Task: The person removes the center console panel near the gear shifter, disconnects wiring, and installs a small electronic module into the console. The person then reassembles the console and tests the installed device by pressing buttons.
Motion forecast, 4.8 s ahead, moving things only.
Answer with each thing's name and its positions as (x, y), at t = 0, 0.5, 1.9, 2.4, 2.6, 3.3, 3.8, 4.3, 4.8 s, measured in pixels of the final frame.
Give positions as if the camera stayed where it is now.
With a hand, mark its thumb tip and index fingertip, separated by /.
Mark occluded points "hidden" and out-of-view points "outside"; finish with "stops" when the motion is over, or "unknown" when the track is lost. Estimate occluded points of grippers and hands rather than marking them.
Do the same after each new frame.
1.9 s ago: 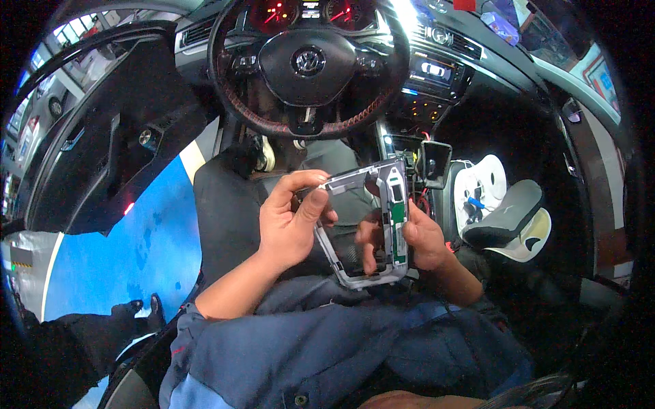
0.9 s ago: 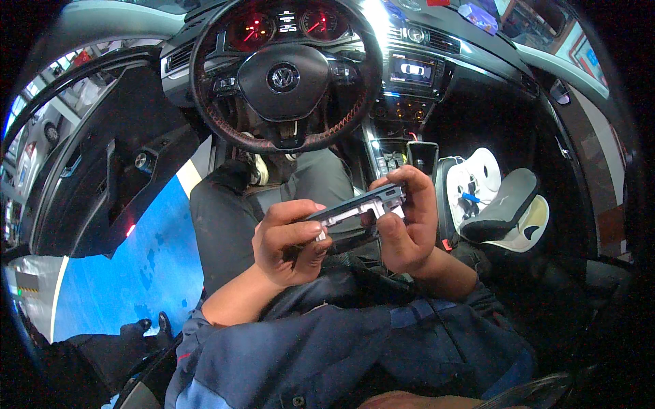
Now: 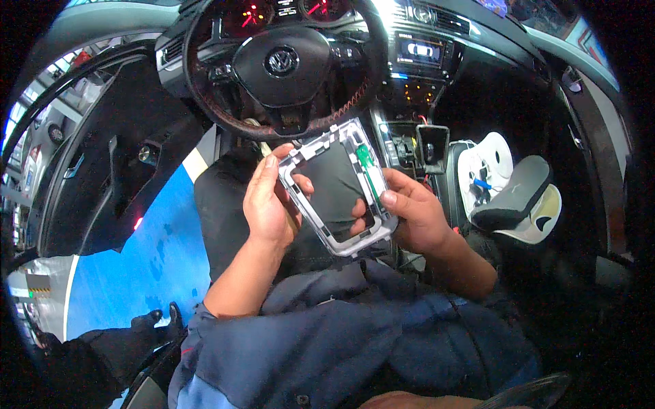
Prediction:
silver and black shifter trim frame: (338, 188) (359, 180) (489, 177) stops
gear lever with black leather boot: (432, 147) (432, 147) (423, 132) (431, 156) (435, 151) (432, 135) (420, 112) stops
left hand: (266, 157)/(287, 146) (257, 162)/(265, 157) (228, 163)/(219, 159) (228, 169)/(220, 164) (223, 171)/(218, 170) (224, 170)/(217, 168) (223, 173)/(217, 169) (320, 167)/(321, 158) (376, 136)/(361, 128)
right hand: (385, 191)/(363, 182) (406, 174)/(383, 175) (415, 139)/(424, 129) (427, 157)/(443, 140) (430, 154)/(449, 142) (415, 139)/(426, 136) (414, 117)/(426, 112) (386, 139)/(388, 140) (387, 148)/(389, 148)

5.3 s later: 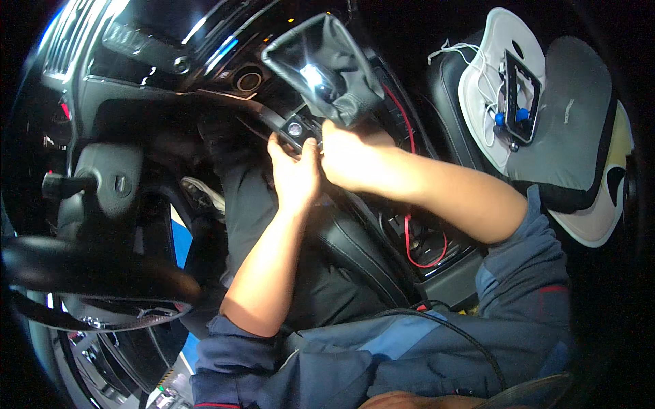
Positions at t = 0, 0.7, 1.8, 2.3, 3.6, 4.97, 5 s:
left hand: (311, 140)/(275, 133) (307, 141)/(281, 134) (262, 120)/(301, 131) (268, 121)/(295, 121) (261, 117)/(267, 122) (259, 120)/(266, 119) (255, 118)/(270, 115)
right hand: (330, 153)/(339, 142) (311, 143)/(318, 141) (317, 172)/(326, 136) (322, 169)/(329, 135) (320, 174)/(328, 132) (296, 201)/(302, 181) (295, 200)/(303, 182)

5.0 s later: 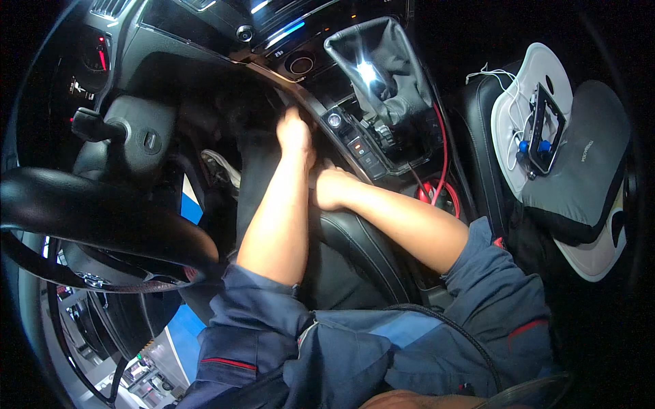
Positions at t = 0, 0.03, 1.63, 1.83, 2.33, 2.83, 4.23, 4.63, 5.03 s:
left hand: (295, 106)/(302, 106) (292, 104)/(307, 104) (293, 89)/(326, 79) (292, 90)/(325, 80) (313, 90)/(324, 92) (299, 91)/(321, 94) (306, 93)/(324, 90) (304, 92)/(328, 89) (294, 93)/(327, 90)

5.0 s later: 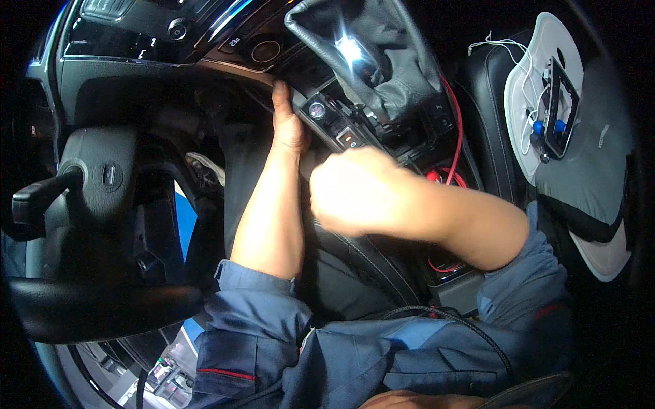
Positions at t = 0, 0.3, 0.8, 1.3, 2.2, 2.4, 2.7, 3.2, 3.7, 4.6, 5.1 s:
black console panel with buttons: (342, 134) (337, 132) (343, 137) (342, 138) (330, 118) (330, 117) (331, 120) (341, 131) (338, 132) (323, 129) hidden
left hand: (268, 81)/(307, 72) (273, 78)/(312, 72) (270, 76)/(308, 68) (271, 78)/(305, 64) (271, 81)/(304, 72) (274, 80)/(310, 73) (276, 78)/(318, 75) (276, 82)/(311, 79) (284, 80)/(320, 77) (274, 84)/(305, 76) (267, 86)/(291, 75)
right hand: (338, 200)/(338, 187) (344, 151)/(349, 107) (369, 175)/(384, 139) (365, 164)/(380, 124) (323, 109)/(340, 105) (323, 112)/(341, 102) (322, 129)/(342, 101) (343, 153)/(353, 114) (341, 152)/(351, 100) (334, 157)/(339, 102) (309, 128)/(314, 125)

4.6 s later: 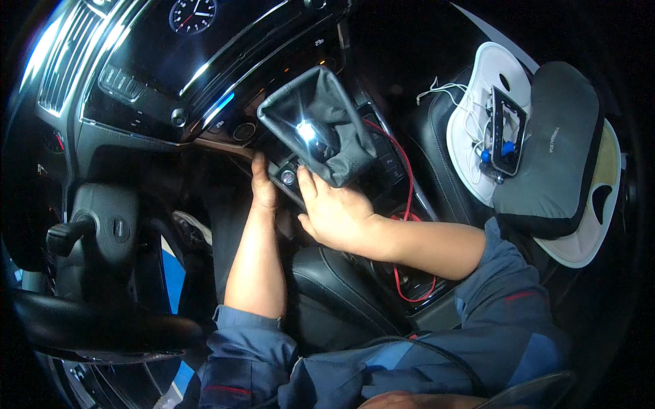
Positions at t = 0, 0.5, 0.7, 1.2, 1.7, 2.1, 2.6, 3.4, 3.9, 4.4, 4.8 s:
black console panel with buttons: (297, 189) hidden hidden hidden hidden hidden hidden hidden (288, 167) hidden hidden
left hand: (252, 152)/(278, 142) (246, 152)/(267, 141) (242, 150)/(267, 136) (240, 151)/(267, 140) (255, 143)/(282, 131) (248, 144)/(275, 131) (243, 144)/(270, 132) (257, 151)/(274, 148) (262, 146)/(287, 140) (261, 148)/(281, 151) (285, 260)/(276, 238)
right hand: (306, 214)/(307, 167) (284, 191)/(289, 187) (284, 172)/(284, 164) (271, 196)/(273, 168) (280, 195)/(298, 161) (272, 178)/(290, 163) (268, 177)/(284, 167) (273, 183)/(292, 174) (284, 185)/(306, 143) (275, 162)/(294, 155) (275, 181)/(277, 176)

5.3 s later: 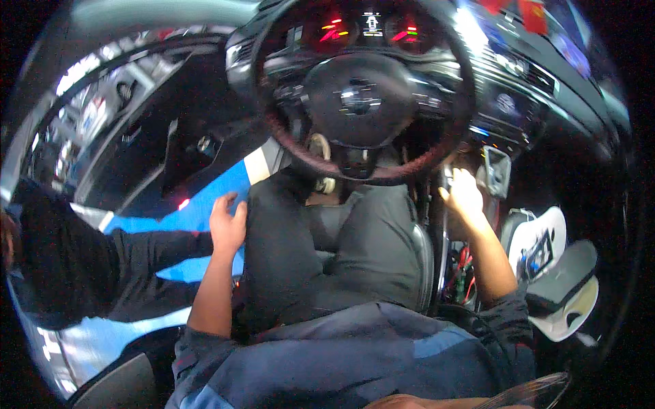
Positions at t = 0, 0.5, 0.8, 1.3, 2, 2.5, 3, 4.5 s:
left hand: (245, 204)/(237, 195) (281, 203)/(269, 183) (277, 197)/(263, 175) (282, 155)/(280, 140) (243, 197)/(243, 196) (289, 242)/(286, 247) (272, 239)/(270, 243) (268, 235)/(268, 237)
right hand: (442, 193)/(457, 173) (449, 204)/(461, 179) (453, 211)/(462, 177) (448, 209)/(456, 183) (445, 203)/(461, 178) (477, 134)/(444, 141) (461, 151)/(449, 157) (428, 205)/(454, 179)

